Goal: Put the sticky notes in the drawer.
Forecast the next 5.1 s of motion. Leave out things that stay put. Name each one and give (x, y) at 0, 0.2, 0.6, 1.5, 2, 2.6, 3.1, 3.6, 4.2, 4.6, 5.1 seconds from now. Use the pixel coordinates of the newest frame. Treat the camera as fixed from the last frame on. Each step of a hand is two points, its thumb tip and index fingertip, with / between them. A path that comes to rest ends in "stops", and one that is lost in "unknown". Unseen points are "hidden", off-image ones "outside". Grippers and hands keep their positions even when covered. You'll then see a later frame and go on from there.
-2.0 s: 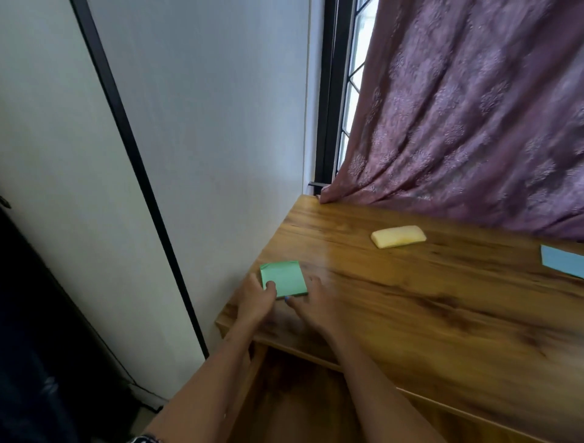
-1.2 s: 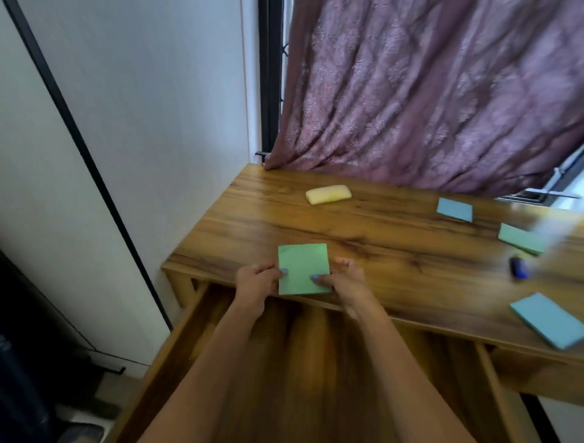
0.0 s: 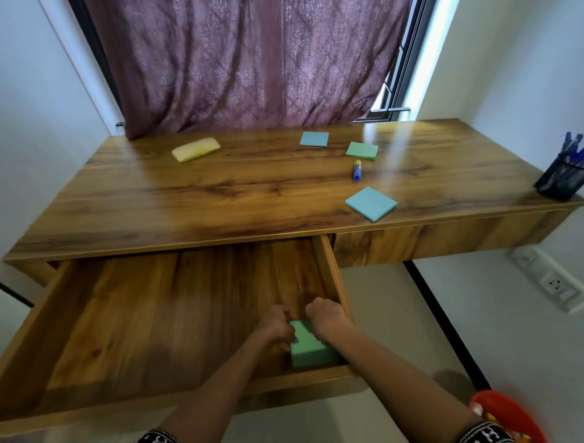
blue sticky note pad: (370, 203) (370, 203) (370, 203) (358, 203) (319, 225) (302, 279) (308, 300) stops
left hand: (297, 338)/(297, 321) (300, 338)/(295, 316) (341, 238)/(332, 233) (342, 207)/(332, 215) (309, 235)/(302, 237) (284, 294)/(276, 290) (289, 302)/(284, 301) (291, 300)/(284, 299) (341, 206)/(338, 207) (380, 178)/(374, 177) (352, 150)/(347, 153)
right hand: (323, 320)/(316, 312) (317, 323)/(313, 307) (356, 218)/(366, 214) (352, 214)/(374, 191) (322, 237)/(324, 197) (302, 260)/(288, 255) (303, 280)/(291, 277) (304, 283)/(295, 278) (361, 216)/(351, 207) (402, 180)/(399, 170) (378, 155)/(382, 144)

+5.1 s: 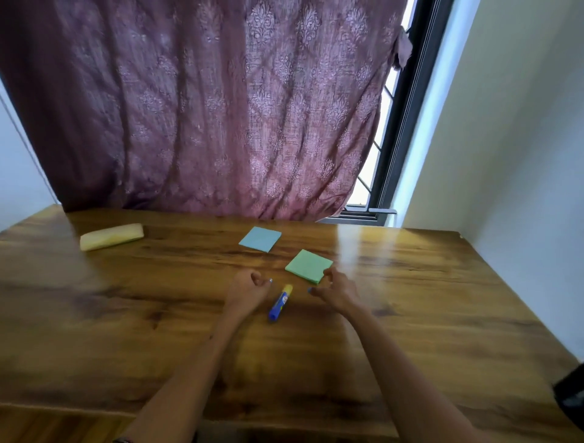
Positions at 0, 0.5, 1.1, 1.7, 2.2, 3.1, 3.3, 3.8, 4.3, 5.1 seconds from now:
blue sticky note pad: (260, 239) (265, 238) (256, 241) (155, 333) outside outside outside outside outside outside
green sticky note pad: (308, 266) (305, 268) (306, 263) (234, 322) outside outside outside stops
left hand: (269, 279)/(263, 280) (273, 235)/(256, 236) (256, 234)/(246, 234) (126, 342)/(121, 343) outside outside outside outside outside outside
right hand: (308, 287)/(326, 269) (298, 274)/(321, 250) (305, 258)/(319, 249) (246, 316)/(247, 308) outside outside outside outside outside outside

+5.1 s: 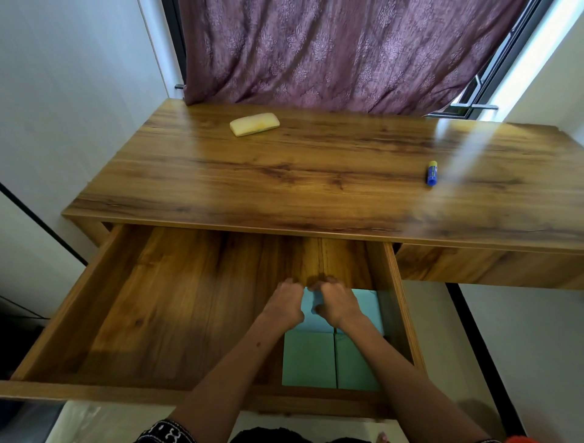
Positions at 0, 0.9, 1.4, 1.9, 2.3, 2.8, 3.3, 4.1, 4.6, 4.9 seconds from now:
yellow oblong case: (255, 124) (255, 124) (255, 124) (255, 124) (255, 124) (255, 124) (251, 120) (322, 281) (323, 267) (330, 266)
blue and yellow glue stick: (432, 174) (432, 174) (432, 174) (432, 174) (431, 172) (376, 151) (328, 161) (354, 260) (348, 260) (347, 265)
left hand: (298, 310)/(300, 290) (300, 317)/(304, 297) (307, 301)/(310, 286) (361, 202)/(360, 190) (341, 170)/(339, 162) (276, 133)/(264, 114) (260, 128)/(243, 116) (322, 262)/(319, 269) (328, 258)/(313, 263) (332, 259)/(313, 261)
right hand: (313, 307)/(310, 282) (320, 308)/(312, 280) (324, 296)/(314, 272) (403, 198)/(406, 189) (414, 179)/(417, 178) (373, 161)/(371, 157) (327, 168)/(323, 155) (354, 265)/(352, 253) (354, 264)/(345, 260) (354, 268)/(348, 258)

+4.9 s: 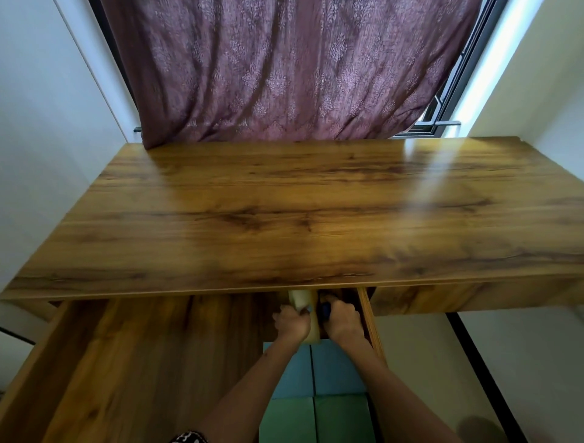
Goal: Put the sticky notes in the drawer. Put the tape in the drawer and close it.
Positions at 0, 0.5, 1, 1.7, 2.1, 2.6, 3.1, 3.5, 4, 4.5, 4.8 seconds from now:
left hand: (306, 308)/(289, 309) (307, 303)/(290, 306) (305, 314)/(289, 311) (386, 423)/(388, 387) outside unknown
right hand: (331, 315)/(324, 303) (324, 317)/(329, 310) (325, 318)/(333, 305) (404, 435)/(412, 410) outside unknown

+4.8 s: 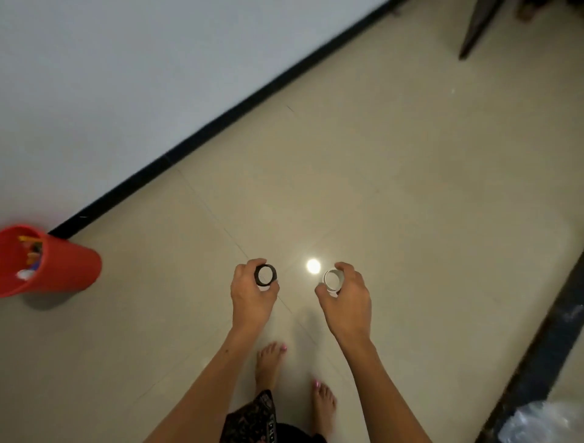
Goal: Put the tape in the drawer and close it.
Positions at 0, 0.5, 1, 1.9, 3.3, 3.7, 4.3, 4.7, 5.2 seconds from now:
black tape roll: (265, 275) outside hidden hidden hidden hidden hidden hidden hidden
white tape roll: (333, 280) outside hidden hidden hidden hidden hidden hidden hidden
left hand: (274, 282)/(266, 262) outside unknown
right hand: (321, 282)/(336, 262) outside unknown

